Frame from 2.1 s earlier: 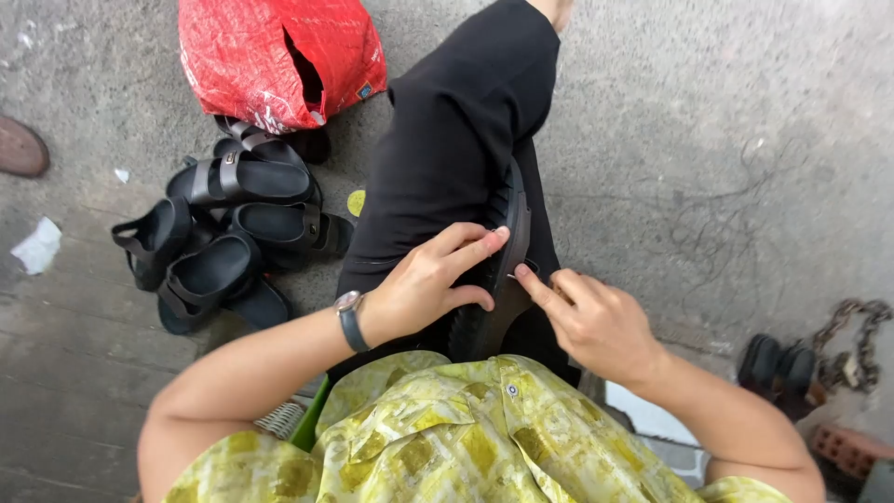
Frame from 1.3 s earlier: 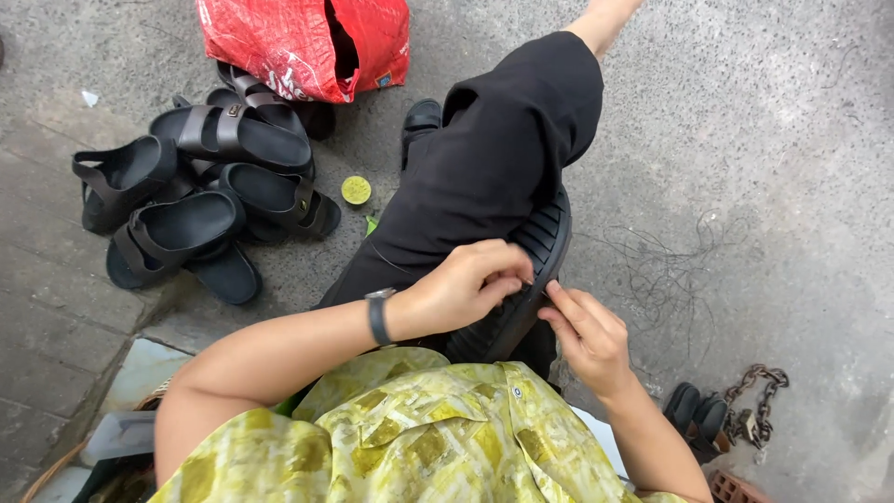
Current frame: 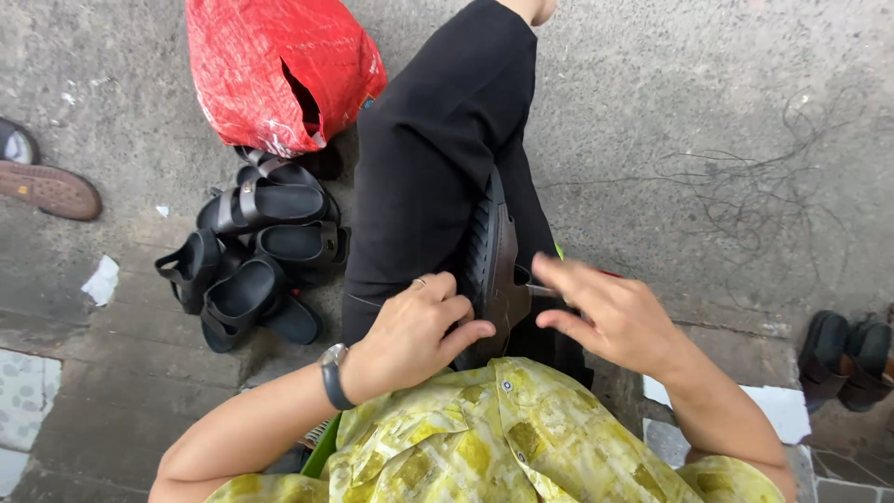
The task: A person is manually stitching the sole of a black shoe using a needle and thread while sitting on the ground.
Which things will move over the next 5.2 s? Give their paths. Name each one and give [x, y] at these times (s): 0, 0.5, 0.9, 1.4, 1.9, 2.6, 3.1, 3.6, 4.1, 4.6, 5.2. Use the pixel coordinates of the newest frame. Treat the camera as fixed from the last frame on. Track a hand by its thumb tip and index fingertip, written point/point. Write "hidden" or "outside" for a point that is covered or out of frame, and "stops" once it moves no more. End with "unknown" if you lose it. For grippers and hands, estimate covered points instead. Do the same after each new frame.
black-soled sandal with brown strap: [492, 268] [502, 262] [493, 267] [491, 259] [492, 259] [486, 251] stops
wooden-handled stitching awl: [548, 292] [576, 299] [564, 308] [541, 278] [544, 279] [514, 279] [518, 283] [522, 287] [526, 291] [526, 287] [557, 298]
thin dark thread: [363, 300] hidden hidden hidden [363, 250] [353, 278] [382, 278] [382, 278] [383, 280] [384, 281] [372, 277]
left hand: [490, 322]/[458, 323] [463, 266]/[489, 294] [454, 148]/[494, 190] [488, 293]/[483, 230] [491, 298]/[486, 235] [469, 292]/[485, 287] [504, 289]/[510, 286] [493, 300]/[478, 313] [494, 301]/[482, 312] [497, 300]/[485, 310] [490, 286]/[478, 299]
right hand: [543, 310]/[533, 260] [539, 327]/[557, 248] [539, 295]/[523, 290] [545, 289]/[509, 268] [548, 290]/[512, 264] [518, 290]/[514, 263] [580, 318]/[536, 296] [604, 295]/[600, 289] [541, 295]/[537, 291] [540, 295]/[535, 283] [538, 307]/[532, 251]

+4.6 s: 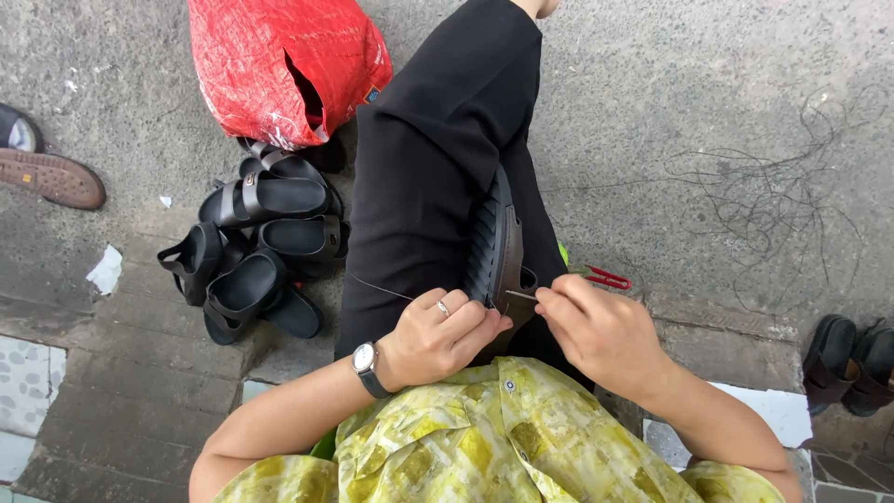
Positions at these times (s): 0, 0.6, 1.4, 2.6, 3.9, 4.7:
wooden-handled stitching awl: [531, 298] [562, 309] [549, 284] hidden hidden [536, 271]
thin dark thread: [386, 291] [373, 287] hidden [361, 285] [367, 280] hidden
left hand: [500, 313]/[488, 322] [494, 299]/[481, 310] [485, 298]/[487, 237] [495, 275]/[492, 247] [502, 295]/[483, 248] [429, 102]/[412, 139]
right hand: [545, 307]/[540, 294] [542, 318]/[537, 261] [553, 292]/[515, 268] [558, 300]/[526, 269] [615, 284]/[594, 238] [545, 287]/[533, 252]

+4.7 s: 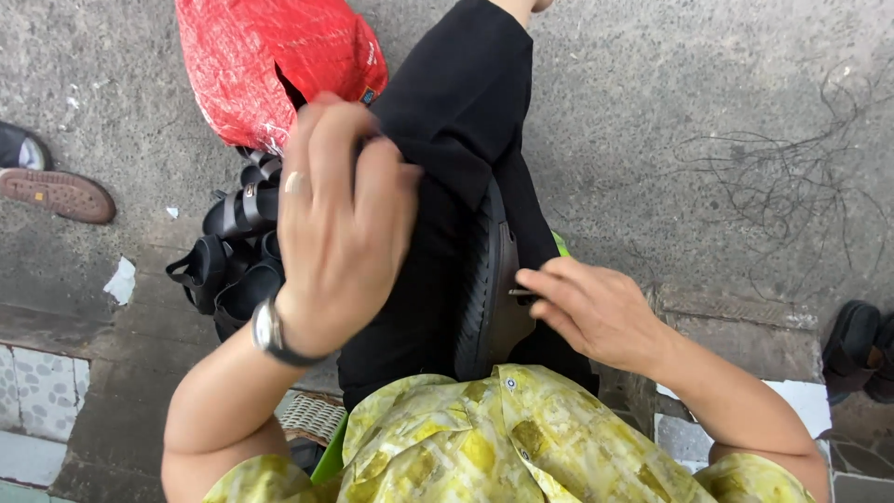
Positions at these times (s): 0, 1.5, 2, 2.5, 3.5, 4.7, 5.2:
wooden-handled stitching awl: [528, 292] hidden [528, 295] [529, 302] [551, 274] hidden [531, 318]
thin dark thread: hidden [360, 308] [365, 306] [356, 300] [361, 253] [358, 288] [361, 292]
left hand: [390, 149]/[379, 183] [483, 293]/[482, 274] [498, 319]/[483, 336] [503, 324]/[451, 298] [488, 296]/[486, 240] [512, 288]/[510, 255] [494, 314]/[489, 319]
right hand: [539, 308]/[524, 273] [560, 297]/[525, 278] [548, 304]/[539, 295] [533, 304]/[520, 279] [557, 280]/[511, 264] [600, 286]/[546, 258] [548, 327]/[539, 336]

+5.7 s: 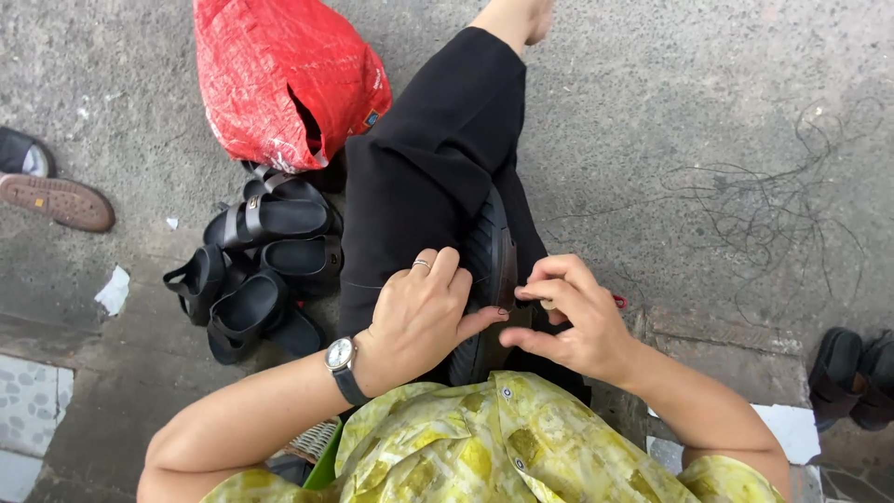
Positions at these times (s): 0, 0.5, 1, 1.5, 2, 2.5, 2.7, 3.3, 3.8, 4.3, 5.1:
wooden-handled stitching awl: [548, 303] [742, 266] [557, 291] [548, 267] [531, 269] [523, 274] [511, 268] [531, 278] [535, 289] [564, 276] [525, 261]
thin dark thread: [363, 286] [536, 281] [450, 248] [365, 215] [368, 228] [357, 268] [364, 272] [378, 274] [366, 276] [369, 248] [373, 203]
left hand: [497, 315]/[450, 294] [506, 334]/[454, 311] [480, 151]/[515, 179] [480, 287]/[481, 234] [492, 285]/[486, 237] [486, 298]/[467, 292] [481, 278]/[479, 252] [508, 297]/[511, 298] [499, 308]/[455, 289] [501, 107]/[500, 175] [498, 282]/[494, 235]
right hand: [505, 335]/[519, 291] [754, 244]/[775, 196] [525, 279]/[511, 274] [551, 272]/[507, 258] [546, 284]/[511, 261] [523, 284]/[516, 262] [514, 282]/[511, 258] [548, 286]/[527, 275] [525, 305]/[516, 246] [530, 271]/[515, 267] [538, 272]/[512, 252]

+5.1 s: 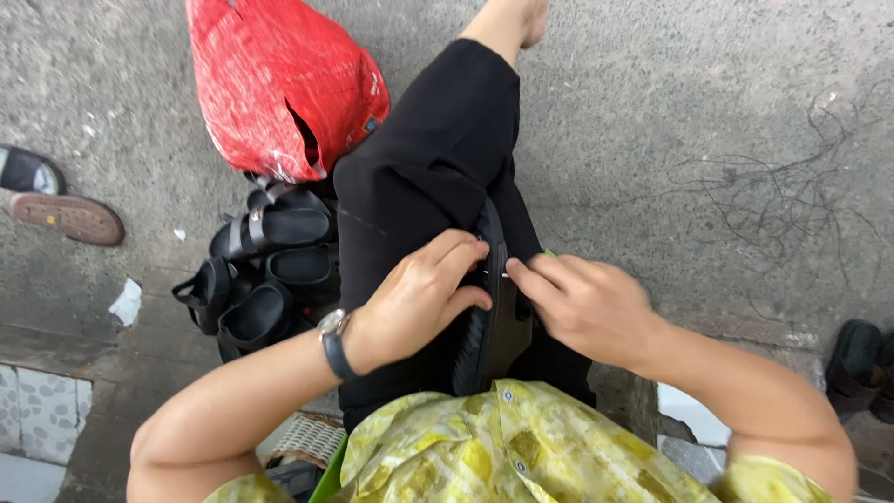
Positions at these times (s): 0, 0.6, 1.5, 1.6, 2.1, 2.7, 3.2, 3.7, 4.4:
black-soled sandal with brown strap: [492, 298] [503, 353] [523, 314] [510, 312] [537, 325] [528, 339] [529, 324] [532, 309] [524, 306]
wooden-handled stitching awl: [520, 277] [540, 404] [564, 348] [564, 350] [566, 356] [548, 354] [584, 364] [564, 354] [570, 367]
thin dark thread: [363, 224] [371, 348] [334, 384] [337, 378] [371, 397] [394, 386] [397, 360] [423, 356] [396, 354]
left hand: [493, 298]/[488, 251] [504, 452]/[509, 426] [523, 388]/[530, 374] [504, 382]/[506, 359] [525, 385]/[521, 357] [504, 398]/[521, 400] [515, 366]/[499, 325] [547, 365]/[533, 386] [530, 375]/[503, 366]
right hand: [533, 287]/[506, 267] [550, 403]/[543, 399] [559, 345]/[559, 329] [548, 336]/[547, 316] [563, 364]/[566, 341] [550, 361]/[555, 342] [574, 370]/[562, 355] [579, 362]/[567, 345] [555, 365]/[550, 355]

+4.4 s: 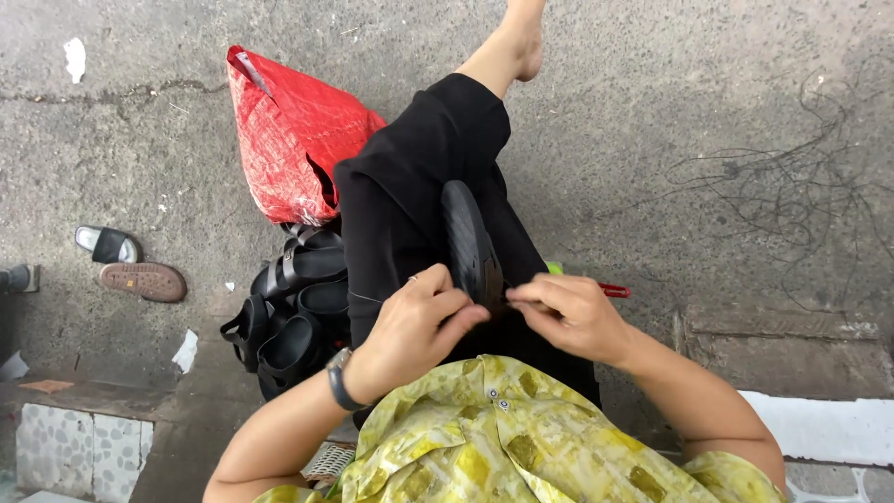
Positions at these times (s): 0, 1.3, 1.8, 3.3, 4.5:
wooden-handled stitching awl: [525, 305] [530, 271] [531, 269] [518, 281] [542, 268]
thin dark thread: [366, 298] [372, 259] [361, 266] [367, 291] hidden
left hand: [483, 309]/[464, 309] [481, 293]/[463, 241] [479, 289]/[468, 240] [487, 298]/[483, 307] [480, 278]/[430, 262]
right hand: [511, 305]/[505, 296] [527, 278]/[490, 266] [540, 280]/[495, 257] [537, 291]/[512, 275] [506, 271]/[502, 272]

